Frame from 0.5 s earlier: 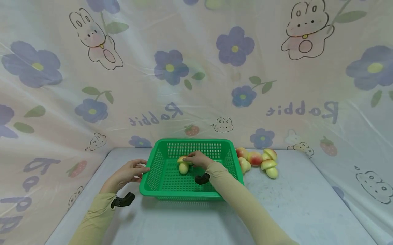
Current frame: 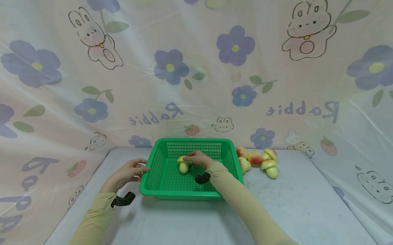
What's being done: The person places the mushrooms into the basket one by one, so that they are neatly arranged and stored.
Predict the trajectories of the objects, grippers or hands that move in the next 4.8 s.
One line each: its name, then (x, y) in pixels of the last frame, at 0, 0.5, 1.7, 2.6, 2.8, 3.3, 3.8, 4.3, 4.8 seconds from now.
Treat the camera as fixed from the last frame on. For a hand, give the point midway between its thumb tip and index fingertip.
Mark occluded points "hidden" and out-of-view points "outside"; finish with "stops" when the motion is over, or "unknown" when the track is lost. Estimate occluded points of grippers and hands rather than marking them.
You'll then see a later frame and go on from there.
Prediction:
right hand: (186, 158) (187, 158) (211, 136) (246, 134) (253, 136) (272, 139) (281, 149) (282, 156) (281, 159)

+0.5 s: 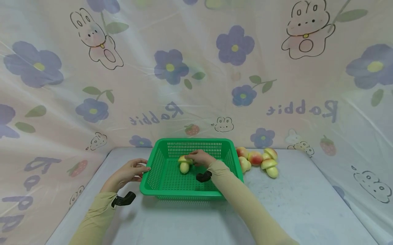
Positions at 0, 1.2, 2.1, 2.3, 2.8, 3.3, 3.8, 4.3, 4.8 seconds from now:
right hand: (188, 157) (211, 135) (246, 134) (253, 135) (272, 139) (281, 148) (282, 155) (281, 159) (277, 162)

